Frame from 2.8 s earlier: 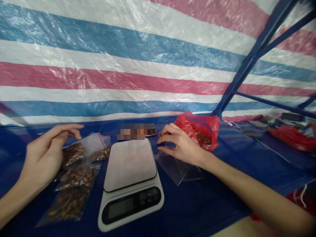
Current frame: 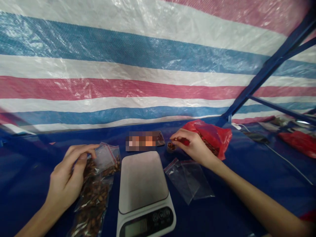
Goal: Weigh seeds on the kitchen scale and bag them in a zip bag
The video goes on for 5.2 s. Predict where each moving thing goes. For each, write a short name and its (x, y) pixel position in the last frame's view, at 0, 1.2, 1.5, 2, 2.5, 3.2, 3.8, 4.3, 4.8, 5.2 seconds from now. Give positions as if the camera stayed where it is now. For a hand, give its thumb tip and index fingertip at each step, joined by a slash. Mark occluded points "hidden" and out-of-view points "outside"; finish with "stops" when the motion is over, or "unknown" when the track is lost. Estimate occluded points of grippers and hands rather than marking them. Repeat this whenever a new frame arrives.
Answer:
left hand: (86, 154)/(98, 149) (81, 150)/(93, 145) (77, 149)/(89, 145) (73, 150)/(86, 147) (74, 150)/(87, 143) (84, 152)/(96, 147) (84, 155)/(95, 149) (84, 154)/(95, 150) stops
right hand: (172, 140)/(170, 142) (207, 146)/(203, 141) (202, 145)/(200, 145) (203, 149)/(196, 147) (207, 139)/(203, 138) (174, 141)/(171, 141) (175, 142)/(170, 142) (201, 137)/(196, 139) (176, 144)/(174, 145) (179, 141)/(174, 142)

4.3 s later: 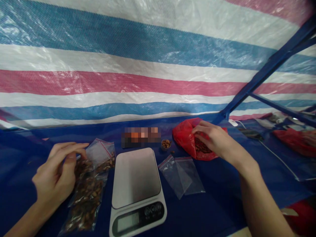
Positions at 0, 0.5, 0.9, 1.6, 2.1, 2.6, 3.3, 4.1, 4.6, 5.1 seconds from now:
small clear plastic cup: (165, 145) (165, 145) (165, 145) (165, 145) (165, 145) (165, 145) (165, 145) (165, 145) (166, 146) (155, 149)
left hand: (76, 152)/(88, 148) (77, 153)/(88, 149) (78, 153)/(89, 149) (79, 152)/(90, 150) (76, 153)/(89, 148) (78, 152)/(89, 148) (68, 150)/(82, 143) (71, 152)/(86, 144) (66, 153)/(82, 145) (68, 155)/(84, 146)
right hand: (196, 135)/(191, 137) (172, 141)/(170, 143) (174, 139)/(170, 139) (172, 150)/(173, 150) (170, 142)/(169, 142) (173, 139)/(172, 143) outside outside (165, 151)/(167, 131) (154, 154)/(157, 128)

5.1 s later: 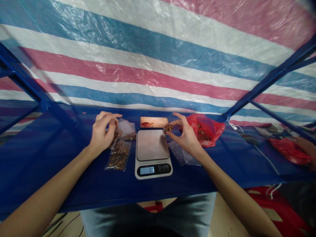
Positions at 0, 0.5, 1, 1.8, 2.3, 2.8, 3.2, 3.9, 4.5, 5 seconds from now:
small clear plastic cup: (168, 129) (153, 139) stops
clear zip bag: (192, 155) (191, 154) (191, 152) (155, 139) (128, 129) (128, 131) (128, 131) (127, 130) (127, 128) (129, 131)
left hand: (115, 120)/(122, 117) (114, 120)/(122, 118) (113, 117)/(120, 113) (153, 122)/(156, 120) (129, 126)/(131, 124) (128, 129)/(132, 127) (129, 129)/(132, 127) (128, 129)/(131, 127) (130, 127)/(133, 121) (130, 129)/(134, 124)
right hand: (167, 132)/(172, 113) (168, 140)/(165, 127) (191, 142)/(192, 145) (156, 129)/(147, 129) (154, 136)/(152, 128) (154, 138)/(150, 140) (153, 137)/(152, 140) (170, 121)/(166, 124) (201, 124)/(197, 124) (162, 131)/(158, 128)

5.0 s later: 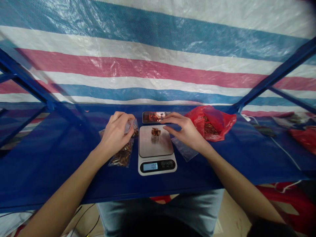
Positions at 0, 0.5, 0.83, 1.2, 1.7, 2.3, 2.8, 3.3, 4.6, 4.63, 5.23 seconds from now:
small clear plastic cup: (156, 134) (156, 134) (156, 134) (156, 134) (156, 134) (157, 135) (157, 135) (157, 134) (142, 119) (147, 116) (184, 128)
clear zip bag: (130, 127) (130, 127) (130, 127) (130, 127) (132, 126) (133, 131) (136, 133) (137, 133) (128, 134) (127, 134) (137, 136)
left hand: (131, 125)/(135, 120) (133, 126)/(136, 120) (132, 127)/(137, 120) (132, 126)/(136, 120) (134, 127)/(136, 121) (137, 129)/(139, 128) (139, 130)/(142, 127) (140, 131)/(142, 129) (141, 128)/(138, 125) (139, 126)/(137, 124) (150, 124)/(148, 126)
right hand: (165, 126)/(160, 123) (157, 133)/(151, 133) (157, 131)/(155, 135) (184, 113)/(180, 116) (205, 121)/(199, 120) (157, 143)/(157, 129) (156, 142)/(156, 129) (156, 139)/(156, 131) (142, 125)/(139, 118) (147, 122)/(146, 113) (180, 129)/(180, 124)

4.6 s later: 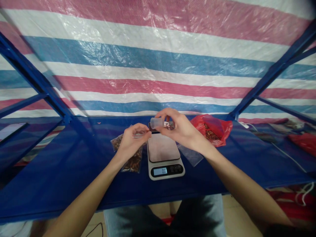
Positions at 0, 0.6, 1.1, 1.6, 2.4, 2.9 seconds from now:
small clear plastic cup: (157, 123) (188, 135) stops
clear zip bag: (140, 140) (148, 141) (168, 143) (170, 139) (169, 141) (170, 141)
left hand: (150, 132)/(148, 132) (159, 130)/(157, 133) (167, 127)/(164, 133) (167, 129)/(165, 133) (169, 132)/(169, 136) (169, 132)/(170, 139)
right hand: (158, 128)/(156, 121) (185, 135)/(183, 131) (172, 129)/(170, 137) (174, 129)/(172, 134) (171, 132)/(171, 140) (172, 132)/(172, 140)

